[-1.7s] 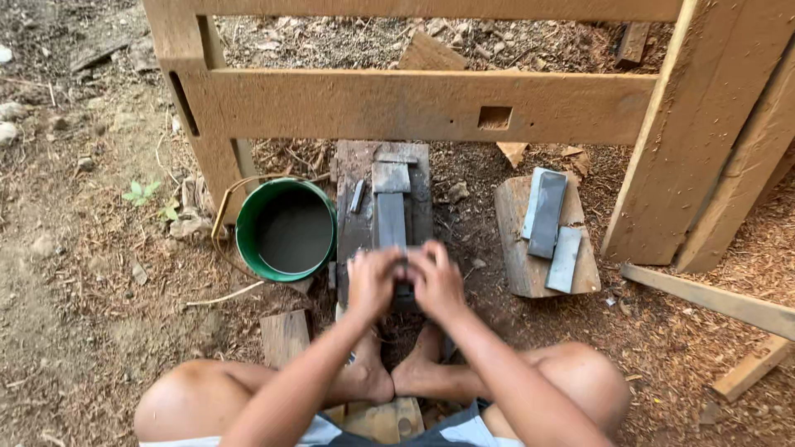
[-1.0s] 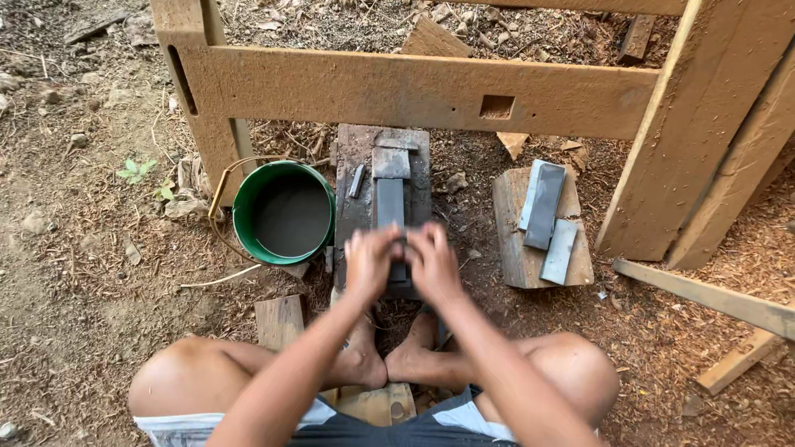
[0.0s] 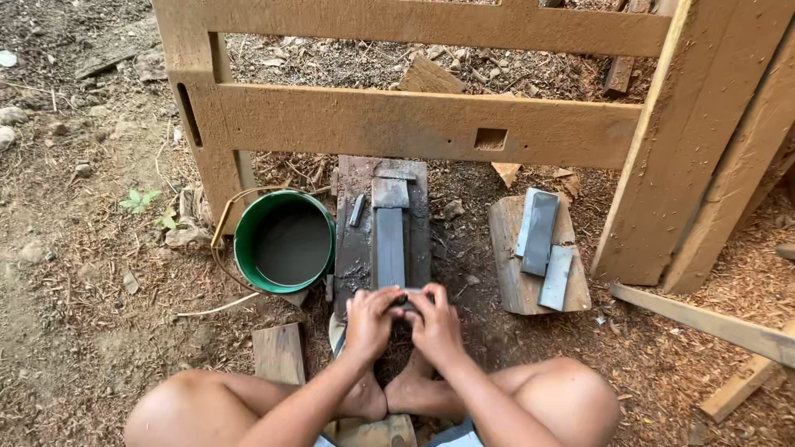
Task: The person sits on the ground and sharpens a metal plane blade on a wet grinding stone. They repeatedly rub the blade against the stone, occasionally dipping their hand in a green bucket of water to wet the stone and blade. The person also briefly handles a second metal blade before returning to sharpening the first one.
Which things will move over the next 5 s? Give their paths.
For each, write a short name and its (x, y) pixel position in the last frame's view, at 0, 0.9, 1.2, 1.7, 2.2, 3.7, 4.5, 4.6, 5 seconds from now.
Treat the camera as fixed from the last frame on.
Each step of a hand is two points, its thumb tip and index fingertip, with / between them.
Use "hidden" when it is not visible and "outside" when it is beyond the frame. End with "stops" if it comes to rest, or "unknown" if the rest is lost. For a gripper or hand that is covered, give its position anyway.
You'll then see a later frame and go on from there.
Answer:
metal plane blade: (404, 298) (404, 292) (401, 252) (404, 286) (393, 296) (390, 291) (387, 249) (387, 291) (387, 278)
left hand: (395, 292)/(402, 280) (398, 273)/(405, 262) (396, 261)/(403, 250) (393, 273)/(396, 259) (386, 293)/(378, 271) (381, 286)/(378, 261) (381, 262)/(372, 245) (382, 286)/(373, 267) (380, 277)/(370, 260)
right hand: (408, 298)/(404, 279) (407, 280)/(406, 266) (407, 266)/(407, 251) (412, 280)/(414, 251) (397, 289)/(401, 266) (396, 281)/(399, 260) (393, 257)/(397, 236) (395, 280)/(396, 257) (393, 270)/(397, 248)

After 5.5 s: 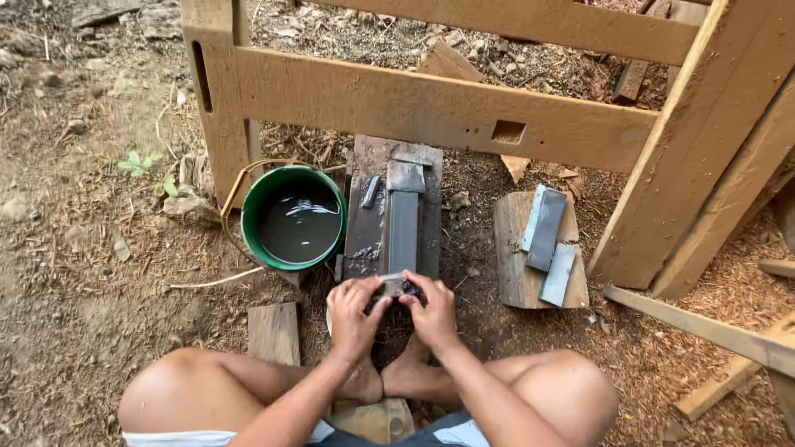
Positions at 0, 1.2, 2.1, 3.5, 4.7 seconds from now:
metal plane blade: (394, 284) (405, 216) (412, 221) (411, 269) (409, 202)
left hand: (390, 271)/(382, 253) (397, 245)/(391, 229) (408, 240)/(407, 225) (407, 259)/(415, 248) (397, 229)/(406, 216)
right hand: (401, 266)/(404, 245) (409, 240)/(417, 220) (417, 244)/(416, 229) (418, 263)/(414, 248) (415, 233)/(416, 219)

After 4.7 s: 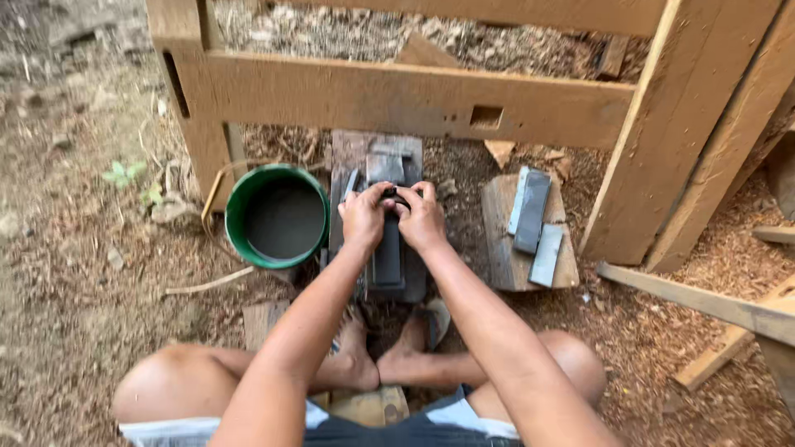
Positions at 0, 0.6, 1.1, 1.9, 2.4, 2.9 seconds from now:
metal plane blade: (394, 196) (401, 270) (389, 273) (384, 262) (384, 276) (383, 253)
left hand: (385, 224)/(392, 211) (391, 257)/(392, 238) (381, 263)/(374, 244) (378, 263)/(368, 245) (381, 270)/(370, 252) (383, 255)/(372, 239)
right hand: (403, 227)/(403, 212) (409, 257)/(409, 227) (396, 266)/(396, 245) (392, 256)/(393, 235) (391, 266)/(391, 246) (392, 256)/(390, 233)

